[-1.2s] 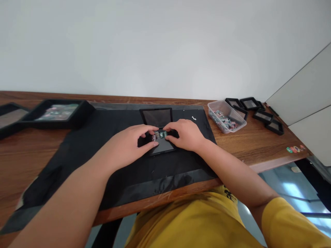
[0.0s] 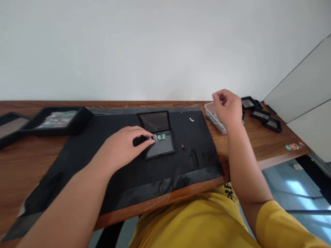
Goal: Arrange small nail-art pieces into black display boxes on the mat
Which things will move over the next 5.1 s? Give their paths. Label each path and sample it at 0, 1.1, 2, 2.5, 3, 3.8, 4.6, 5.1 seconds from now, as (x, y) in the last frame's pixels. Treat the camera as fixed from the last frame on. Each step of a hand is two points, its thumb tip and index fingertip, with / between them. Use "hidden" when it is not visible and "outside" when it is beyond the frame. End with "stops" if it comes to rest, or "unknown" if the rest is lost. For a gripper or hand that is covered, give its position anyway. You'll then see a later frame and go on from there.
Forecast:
green glossy nail tip: hidden hidden (158, 138) (158, 138) (158, 135) (137, 123) (122, 116) (126, 118)
left hand: (154, 138)/(151, 138) (152, 141)/(151, 135) (155, 140)/(153, 133) (162, 140)/(162, 138) (155, 135)/(155, 136) (134, 122)/(132, 122) (132, 122)/(113, 102) (135, 123)/(124, 114)
right hand: (213, 97)/(210, 100) (218, 108)/(215, 104) (157, 143)/(160, 137) (155, 140)/(158, 133) (162, 128)/(162, 120) (170, 135)/(162, 131) (174, 131)/(168, 133) (170, 131)/(166, 131)

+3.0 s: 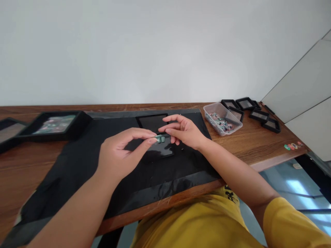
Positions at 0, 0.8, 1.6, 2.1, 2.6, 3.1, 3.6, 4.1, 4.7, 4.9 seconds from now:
green glossy nail tip: (158, 137) (137, 126) (122, 120) (125, 122) (127, 122) (151, 138) (152, 151) (150, 152) stops
left hand: (155, 137)/(155, 139) (134, 125)/(131, 125) (131, 125)/(112, 106) (134, 126)/(123, 117) (135, 127)/(124, 113) (150, 140)/(147, 137) (153, 152)/(152, 149) (150, 154)/(148, 150) (154, 157)/(154, 153) (154, 155)/(154, 150)
right hand: (162, 130)/(161, 122) (169, 137)/(162, 133) (174, 133)/(168, 135) (170, 133)/(166, 133) (164, 132)/(159, 136) (170, 136)/(164, 137) (170, 138)/(166, 139) (169, 141)/(165, 140) (172, 141)/(167, 137) (174, 142)/(168, 136)

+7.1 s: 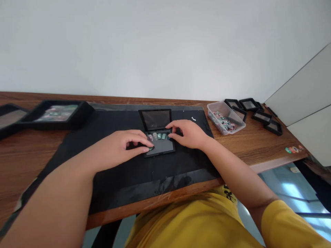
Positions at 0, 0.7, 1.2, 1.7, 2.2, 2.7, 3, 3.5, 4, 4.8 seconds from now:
left hand: (150, 147)/(152, 147) (148, 144)/(150, 146) (149, 144)/(150, 146) (149, 145)/(150, 146) (149, 145)/(150, 146) (149, 145)/(150, 145) (152, 151)/(151, 144) (153, 151)/(149, 144) (153, 149)/(150, 144) (151, 142)/(148, 142)
right hand: (170, 134)/(165, 130) (170, 137)/(162, 132) (171, 136)/(163, 133) (173, 135)/(168, 135) (177, 132)/(167, 131) (172, 131)/(172, 130) (169, 136)/(168, 130) (173, 135)/(164, 134) (173, 132)/(163, 134) (174, 131)/(164, 135)

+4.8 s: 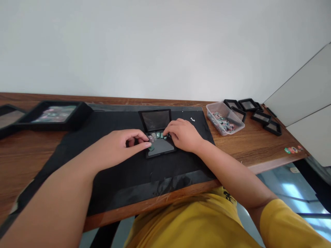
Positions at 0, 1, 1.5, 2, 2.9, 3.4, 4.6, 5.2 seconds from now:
gray nail tip with gem: hidden hidden hidden hidden hidden (216, 101) (164, 139) (164, 139)
left hand: (150, 143)/(146, 143) (152, 142)/(148, 138) (153, 152)/(145, 145) unknown
right hand: (173, 132)/(163, 136) (166, 137)/(164, 132) (181, 116)/(180, 114) (220, 115)/(219, 108) (219, 120)/(214, 114) (213, 102)/(222, 101) (163, 138)/(173, 134) (161, 141)/(170, 135)

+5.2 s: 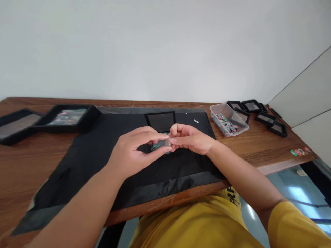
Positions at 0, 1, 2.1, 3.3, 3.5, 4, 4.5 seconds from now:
gray nail tip with gem: (169, 141) (163, 145) stops
left hand: (168, 143)/(168, 139) (155, 153)/(157, 152) (155, 151)/(152, 154) (159, 150)/(156, 147) stops
right hand: (167, 143)/(174, 137) (161, 146)/(160, 144) (171, 148)/(166, 143) (172, 138)/(168, 135) (208, 109)/(206, 105) (219, 125)/(216, 120) (224, 115)/(222, 109)

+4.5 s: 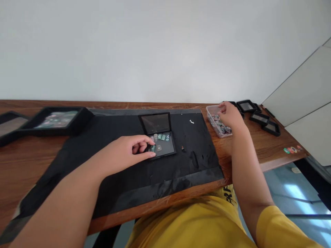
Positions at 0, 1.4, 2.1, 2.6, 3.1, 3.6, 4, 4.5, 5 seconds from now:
gray-green nail tip: hidden hidden (167, 143) (162, 147) (165, 146) (163, 146) (162, 144) (162, 145) (158, 141)
left hand: (153, 151)/(151, 148) (154, 153)/(150, 148) (154, 152)/(151, 148) (154, 155)/(154, 146) (154, 152)/(152, 145) (155, 152)/(152, 147) (154, 150)/(153, 147) (154, 151)/(152, 146) (161, 142)/(155, 141)
right hand: (220, 115)/(217, 109) (219, 109)/(218, 106) (166, 145)/(168, 137) (162, 151)/(165, 137) (168, 144)/(164, 141) (167, 144)/(162, 144) (166, 143)/(158, 144) (166, 144)/(160, 143) (155, 144)/(162, 132)

